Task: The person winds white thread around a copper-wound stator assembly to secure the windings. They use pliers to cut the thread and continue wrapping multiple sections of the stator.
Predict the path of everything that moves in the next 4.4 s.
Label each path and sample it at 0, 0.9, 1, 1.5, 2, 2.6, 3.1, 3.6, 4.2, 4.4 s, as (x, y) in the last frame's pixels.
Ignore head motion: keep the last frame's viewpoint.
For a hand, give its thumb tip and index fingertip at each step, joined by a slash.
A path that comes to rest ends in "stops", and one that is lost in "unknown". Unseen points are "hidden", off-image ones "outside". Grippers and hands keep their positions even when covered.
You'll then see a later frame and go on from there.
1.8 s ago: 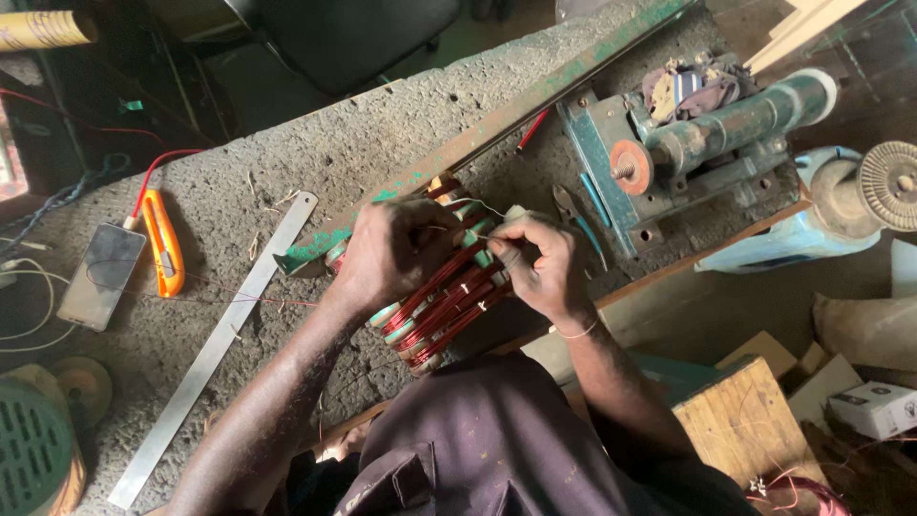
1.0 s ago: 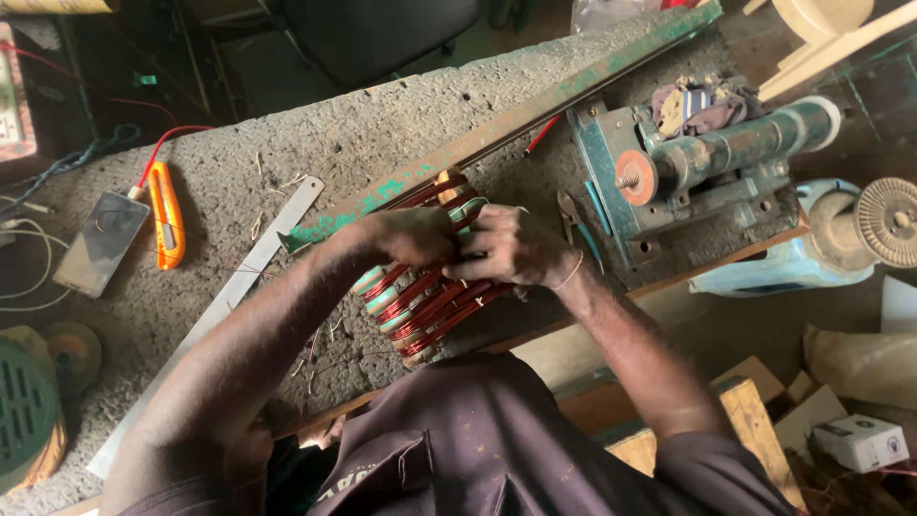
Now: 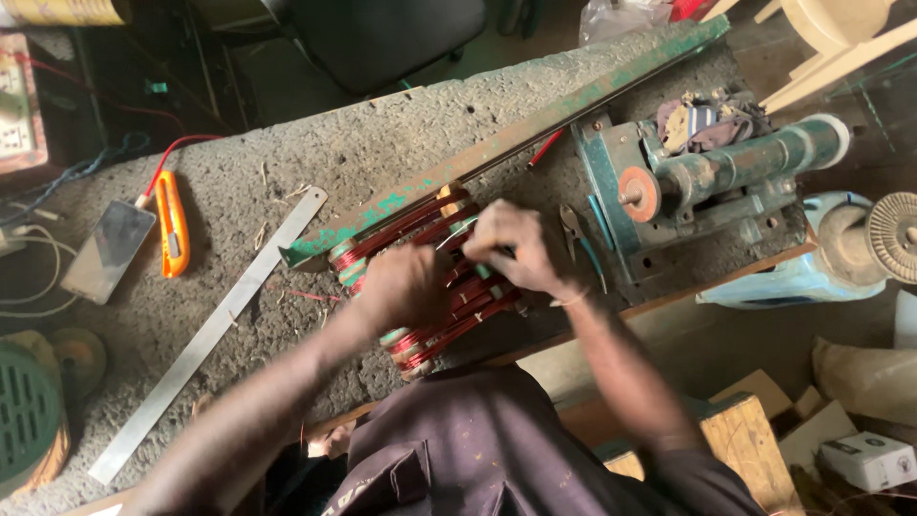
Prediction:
left hand: (439, 292)/(427, 288) (457, 262)/(441, 256) (458, 268)/(450, 270) (451, 275)/(446, 275) (447, 282)/(442, 279) (446, 284)/(443, 274) (439, 269)/(421, 261) (456, 278)/(454, 273) (448, 284)/(444, 281) (447, 282)/(441, 279)
right hand: (469, 258)/(477, 252) (464, 280)/(464, 274) (471, 274)/(469, 271) (461, 255)/(467, 252) (457, 276)/(449, 263) (468, 270)/(458, 260) (484, 274)/(482, 269) (477, 267)/(475, 267) (464, 250)/(471, 246) (455, 277)/(452, 263)

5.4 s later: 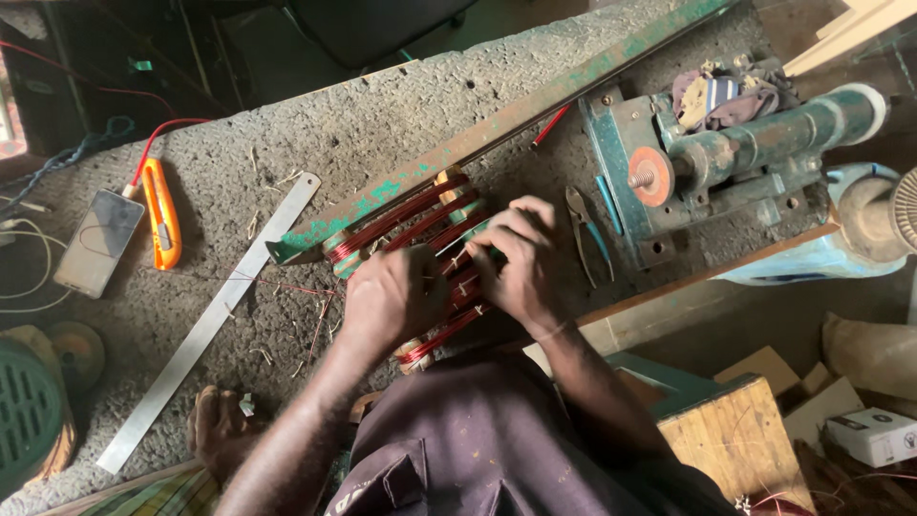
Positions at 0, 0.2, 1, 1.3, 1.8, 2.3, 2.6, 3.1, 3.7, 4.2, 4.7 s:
blue-handled cutting pliers: (586, 228) (586, 228) (586, 228) (586, 228) (586, 228) (586, 228) (586, 228) (581, 251) (570, 270) (498, 273) (492, 280)
left hand: (439, 276)/(431, 276) (452, 264)/(452, 254) (456, 266)/(457, 256) (442, 263)/(439, 261) (449, 276)/(444, 258) (420, 257)/(421, 251) (414, 252)/(434, 238) (433, 244)/(424, 227) (432, 247)/(409, 218) (421, 246)/(413, 235) (431, 252)/(424, 233)
right hand: (470, 243)/(480, 243) (469, 280)/(475, 273) (470, 253)/(475, 251) (465, 259)/(456, 245) (454, 280)/(459, 255) (465, 241)/(478, 240) (557, 253)/(577, 247) (595, 276)/(592, 273) (565, 320)/(555, 314) (540, 287)/(522, 250) (518, 287)/(520, 268)

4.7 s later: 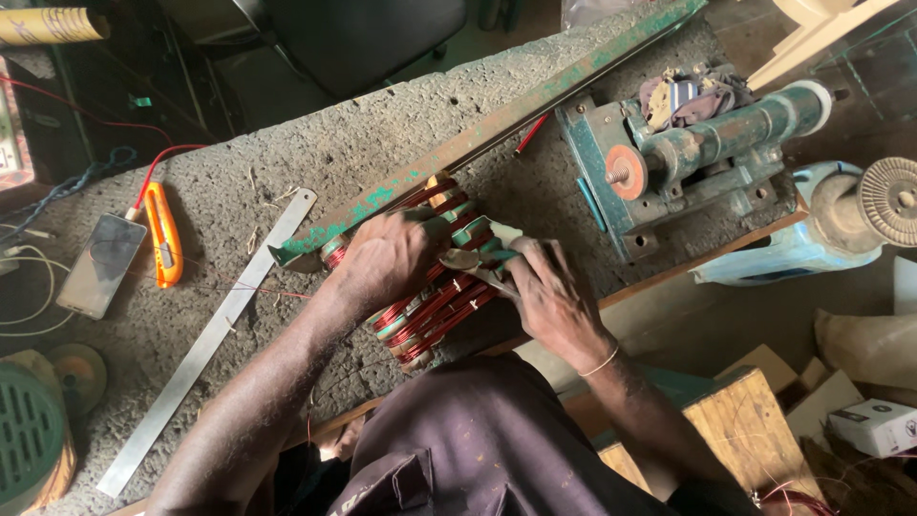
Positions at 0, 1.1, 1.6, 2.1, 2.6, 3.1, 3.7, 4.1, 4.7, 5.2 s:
blue-handled cutting pliers: (484, 264) (564, 223) stops
spool of white thread: (506, 234) (506, 234) (506, 234) (499, 206) (550, 145) stops
left hand: (426, 255)/(419, 238) (432, 169)/(445, 121) (308, 151)/(308, 100) (346, 139)/(357, 86) (447, 184)/(460, 146) (413, 234)/(437, 222) (437, 242)/(424, 243) (447, 245)/(433, 246) (422, 270)/(432, 243) (441, 255)/(432, 256)
right hand: (512, 283)/(513, 264) (503, 242)/(525, 190) (528, 221)/(527, 219) (518, 201)/(510, 187) (465, 180)/(468, 179) (501, 233)/(515, 199) (449, 256)/(456, 246) (439, 259)/(447, 253) (432, 224)/(449, 211) (448, 261)/(452, 248)

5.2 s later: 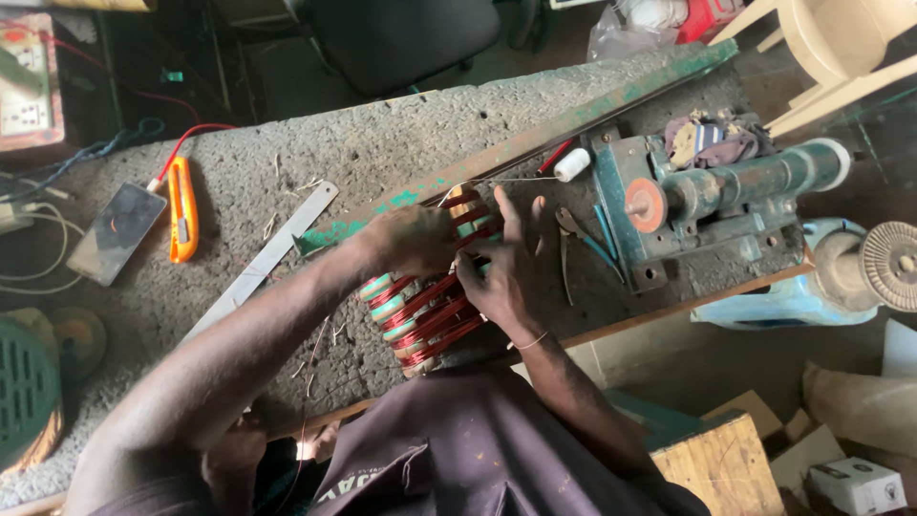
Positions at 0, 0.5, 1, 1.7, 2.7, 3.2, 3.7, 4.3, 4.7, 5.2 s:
left hand: (453, 254)/(443, 254) (439, 252)/(427, 253) (451, 272)/(442, 253) (459, 247)/(453, 241) (442, 243)/(438, 229) (441, 241)/(438, 234) (443, 246)/(442, 245) (446, 251)/(450, 228) (442, 256)/(440, 246) (422, 256)/(414, 223)
right hand: (459, 260)/(464, 248) (463, 264)/(470, 251) (454, 264)/(468, 251) (479, 243)/(473, 236) (460, 244)/(464, 235) (463, 255)/(471, 247) (465, 244)/(461, 232) (449, 262)/(458, 238) (466, 245)/(470, 238) (539, 240)/(552, 238)

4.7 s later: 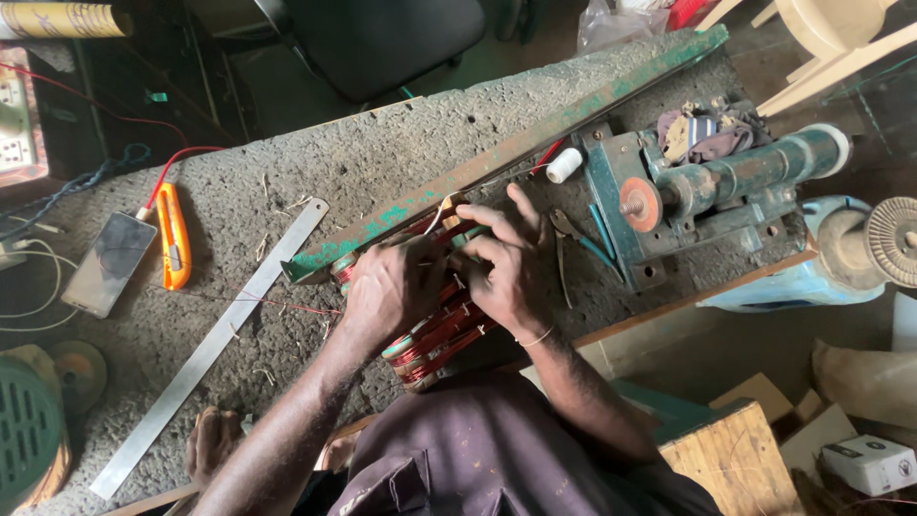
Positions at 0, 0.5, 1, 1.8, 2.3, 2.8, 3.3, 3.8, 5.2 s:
blue-handled cutting pliers: (572, 242) (572, 242) (576, 249) (510, 242) (489, 249) (488, 257) (552, 239) hidden (553, 256)
left hand: (438, 271)/(436, 261) (418, 273)/(408, 240) (443, 248)/(411, 243) (434, 235)/(428, 209) (438, 243)/(429, 213) (441, 228)/(433, 227) (456, 198)/(463, 142) (437, 216)/(443, 201) (436, 229)/(454, 207)
right hand: (461, 261)/(464, 254) (537, 248)/(550, 244) (573, 291)/(576, 265) (549, 276)/(535, 240) (530, 278)/(516, 239) (509, 271)/(521, 252) (517, 242)/(538, 219) (511, 219)/(518, 206) (447, 239)/(455, 230)

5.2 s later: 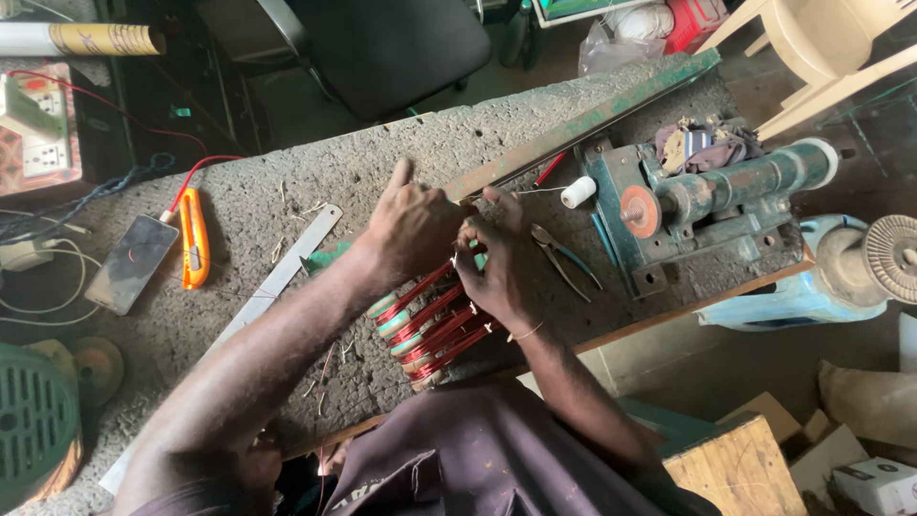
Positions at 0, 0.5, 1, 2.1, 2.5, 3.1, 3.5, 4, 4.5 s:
left hand: (446, 236)/(464, 215) (443, 262)/(443, 244) (443, 259)/(424, 257) (450, 253)/(447, 242) (435, 255)/(425, 252) (443, 247)/(437, 232) (433, 241)/(428, 246) (431, 246)/(427, 239) (426, 255)/(425, 248)
right hand: (457, 244)/(465, 236) (454, 221)/(461, 219) (453, 275)/(470, 253) (461, 237)/(459, 231) (444, 253)/(441, 237) (459, 237)/(456, 232) (464, 239)/(470, 239) (455, 237)/(455, 226) (449, 243)/(447, 231)

